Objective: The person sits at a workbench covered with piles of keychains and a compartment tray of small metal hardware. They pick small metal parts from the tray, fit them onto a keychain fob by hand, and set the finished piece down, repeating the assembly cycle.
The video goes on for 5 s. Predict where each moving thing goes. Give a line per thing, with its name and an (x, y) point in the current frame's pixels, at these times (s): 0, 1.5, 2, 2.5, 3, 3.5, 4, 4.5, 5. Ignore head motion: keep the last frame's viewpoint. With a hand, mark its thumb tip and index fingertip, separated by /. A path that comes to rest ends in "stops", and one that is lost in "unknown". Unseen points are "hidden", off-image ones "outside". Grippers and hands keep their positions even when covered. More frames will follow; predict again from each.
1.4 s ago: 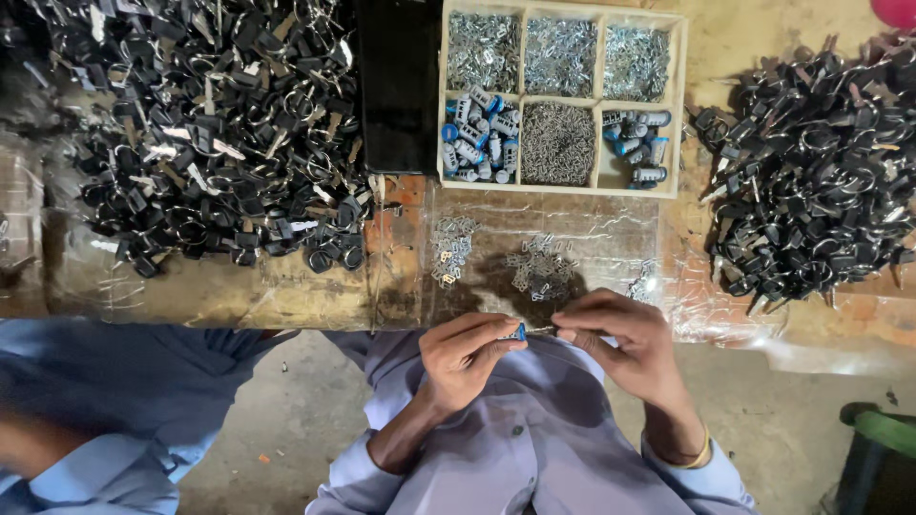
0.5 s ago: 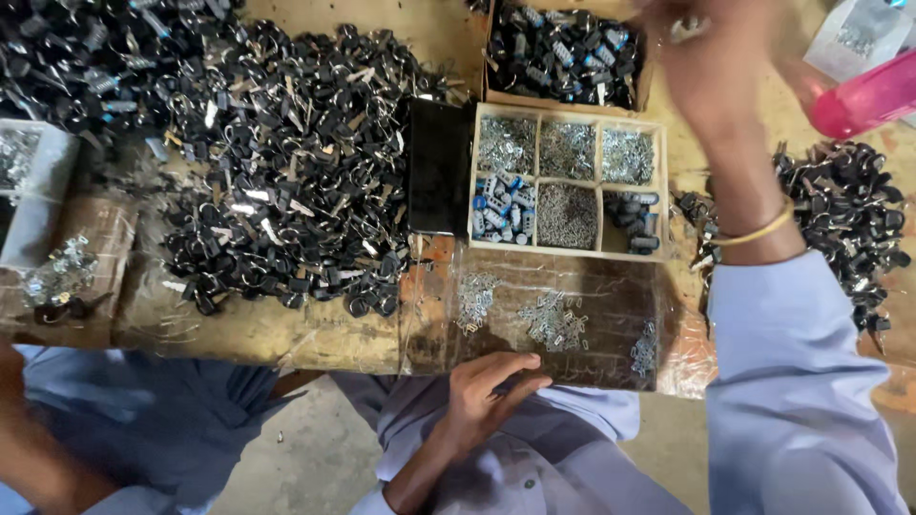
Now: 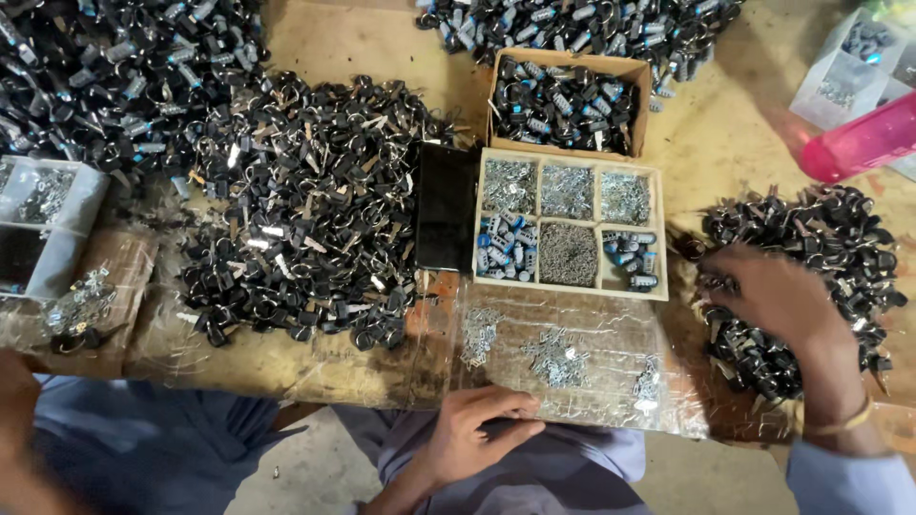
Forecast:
blue-capped lock cylinder: hidden (573, 254) (558, 247) (557, 252) (557, 256) (558, 263) stops
black-headed keys on a ring: (720, 283) (656, 328) (637, 331) stops
left hand: (537, 427)/(532, 406) (573, 262)/(573, 243) (548, 257)/(553, 239) (551, 268)/(554, 243) (549, 273)/(551, 247) (552, 275)/(552, 252) (554, 276)/(551, 255) stops
right hand: (704, 283)/(707, 256) (625, 318)/(622, 302) (579, 267)/(583, 255) (578, 261)/(584, 250) (579, 253)/(580, 240) (576, 266)/(568, 253) (573, 267)/(568, 253) (571, 268)/(564, 257) (572, 272)/(566, 261)

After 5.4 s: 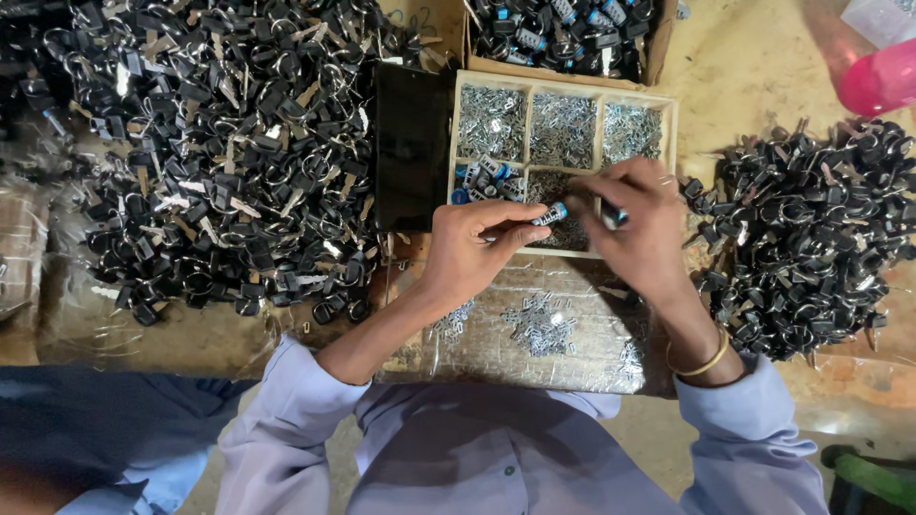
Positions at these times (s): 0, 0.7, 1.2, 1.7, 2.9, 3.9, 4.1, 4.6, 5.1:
right hand: (575, 209)/(572, 191) (567, 211)/(563, 200) (553, 221)/(550, 210) (567, 220)/(567, 201) (558, 215)/(562, 204) (562, 219)/(550, 208) (559, 218)/(549, 207) (567, 219)/(567, 201) (571, 207)/(575, 198)

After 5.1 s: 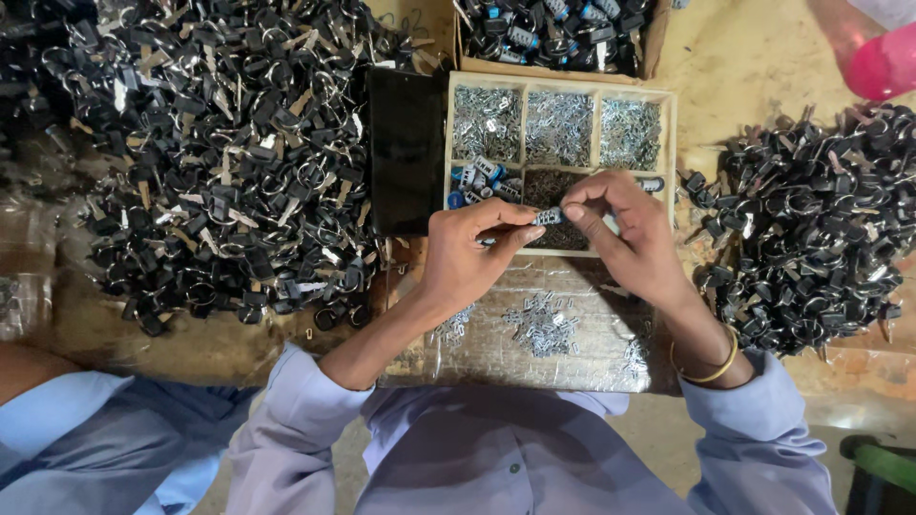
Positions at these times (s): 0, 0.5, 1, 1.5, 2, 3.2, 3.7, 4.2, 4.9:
blue-capped lock cylinder: (548, 216) (548, 217) (549, 216) (545, 228) (443, 316) (506, 379) (520, 372) (514, 383) (513, 378)
left hand: (536, 231)/(533, 214) (535, 230)/(535, 215) (536, 229)/(533, 214) (532, 242)/(528, 225) (434, 334)/(422, 321) (501, 393)/(496, 374) (507, 390)/(507, 371) (506, 396)/(501, 382) (508, 393)/(502, 377)
right hand: (571, 211)/(574, 202) (568, 212)/(571, 202) (577, 207)/(574, 189) (636, 304)/(636, 287) (506, 335)/(511, 299) (545, 390)/(543, 379) (539, 389)/(535, 361) (594, 375)/(607, 359) (545, 399)/(543, 388)

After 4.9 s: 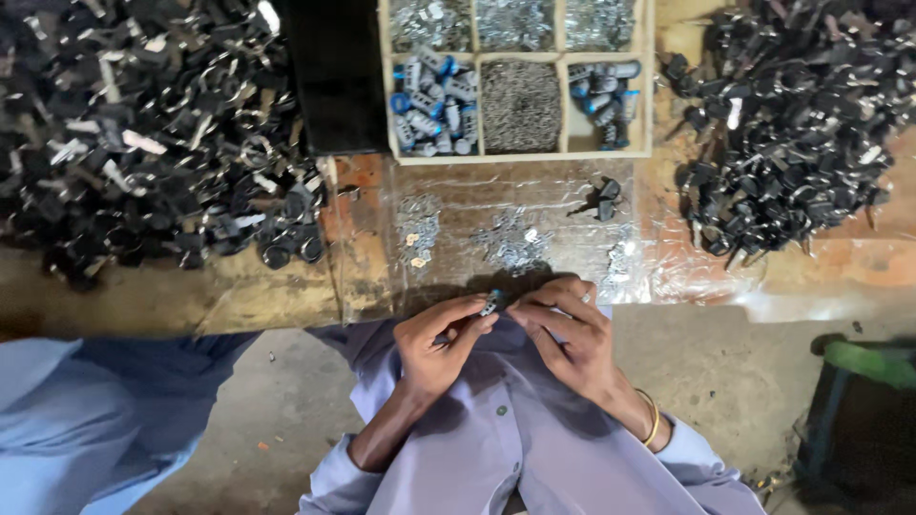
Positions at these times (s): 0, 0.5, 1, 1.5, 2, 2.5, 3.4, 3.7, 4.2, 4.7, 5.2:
blue-capped lock cylinder: (491, 303) (472, 307) (420, 309) (432, 310) (445, 311) (460, 308) (478, 314) (477, 314) (476, 312) (480, 308) (486, 313)
left hand: (487, 319)/(479, 303) (467, 320)/(458, 305) (420, 321)/(407, 310) (432, 323)/(420, 311) (446, 325)/(433, 312) (460, 323)/(448, 308) (472, 326)/(465, 311) (470, 327)/(463, 312) (473, 326)/(463, 309) (478, 322)/(470, 306) (480, 328)/(472, 314)
right hand: (524, 321)/(521, 310) (488, 313)/(485, 293) (449, 319)/(441, 272) (487, 328)/(476, 313) (480, 307)/(480, 277) (491, 327)/(491, 318) (595, 266)/(616, 242) (562, 305)/(591, 263) (553, 328)/(556, 314) (502, 318)/(499, 306) (536, 311)/(555, 285)

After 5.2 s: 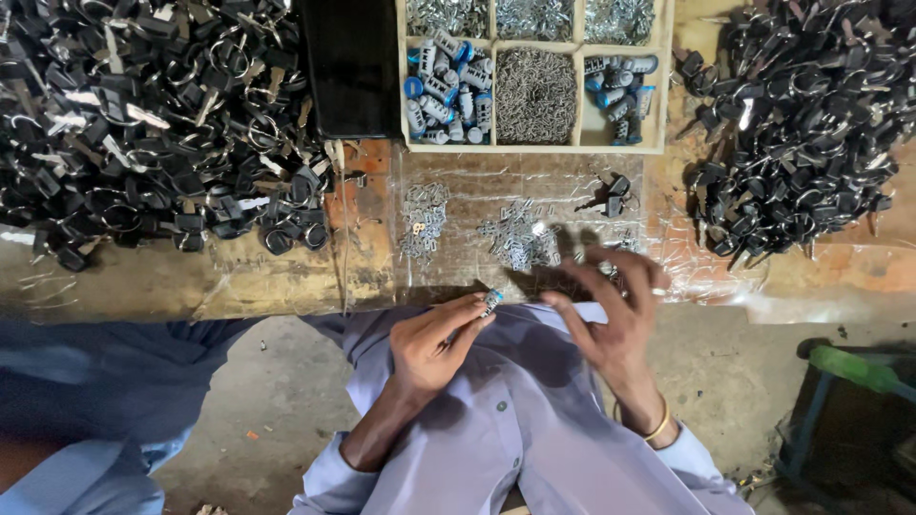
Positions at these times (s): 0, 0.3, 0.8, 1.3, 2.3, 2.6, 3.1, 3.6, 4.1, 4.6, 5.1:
blue-capped lock cylinder: (491, 302) (480, 297) (485, 292) (470, 290) (468, 289) (472, 289) (485, 321) (486, 307) (488, 316) hidden hidden
black-headed keys on a ring: (611, 195) (611, 195) (611, 195) (611, 195) (611, 195) (611, 195) (611, 195) (554, 294) (529, 310) hidden hidden
left hand: (484, 316)/(477, 302) (476, 311)/(467, 295) (478, 306)/(472, 290) (460, 308)/(457, 293) (465, 306)/(453, 290) (459, 305)/(460, 293) (489, 330)/(481, 312) (475, 307)/(480, 294) (490, 326)/(481, 307) (418, 476)/(428, 482) (461, 508)/outside
right hand: (542, 301)/(562, 276) (554, 314)/(549, 306) (499, 305)/(505, 287) (483, 312)/(479, 292) (488, 300)/(488, 292) (479, 307)/(487, 292) (569, 240)/(580, 211) (540, 307)/(541, 284) (513, 325)/(504, 309) outside (667, 119)/(679, 100)

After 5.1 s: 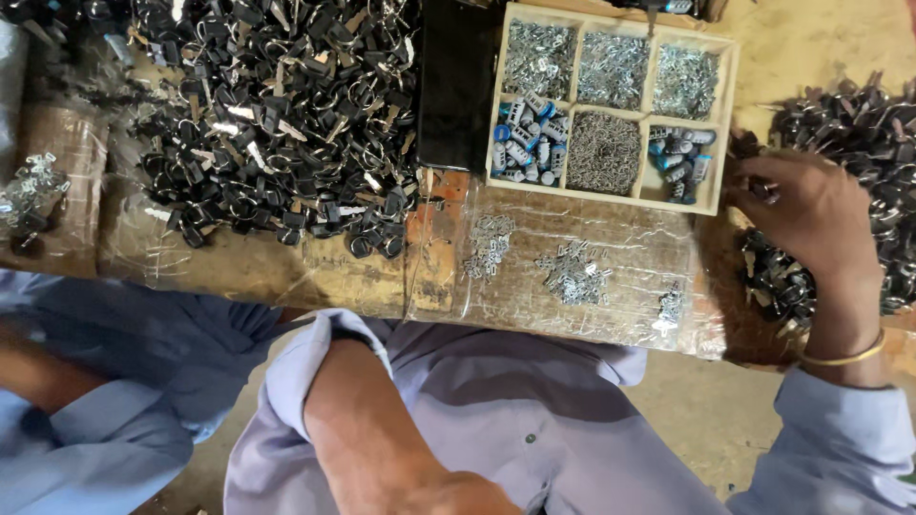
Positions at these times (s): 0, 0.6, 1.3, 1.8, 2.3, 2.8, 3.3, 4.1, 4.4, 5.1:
blue-capped lock cylinder: hidden hidden hidden hidden (672, 140) (687, 136) (594, 155) (589, 158) (591, 162) (586, 166)
black-headed keys on a ring: hidden hidden hidden (721, 213) (719, 258) (672, 246) (669, 243) (664, 237) hidden hidden
left hand: (505, 509)/outside (530, 514)/outside (502, 414)/(504, 422) (632, 175)/(634, 153) (621, 163)/(632, 164) (642, 167)/(678, 141) (595, 169)/(592, 145) (581, 177)/(587, 150) (583, 178)/(585, 150) (582, 179)/(580, 157)
right hand: (726, 188)/(738, 172) (732, 201)/(745, 181) (732, 203)/(751, 169) (718, 220)/(734, 211) (717, 259)/(719, 268) (665, 250)/(673, 224) (603, 176)/(605, 153) (620, 153)/(620, 141) (616, 165)/(613, 149) (611, 172)/(607, 156)

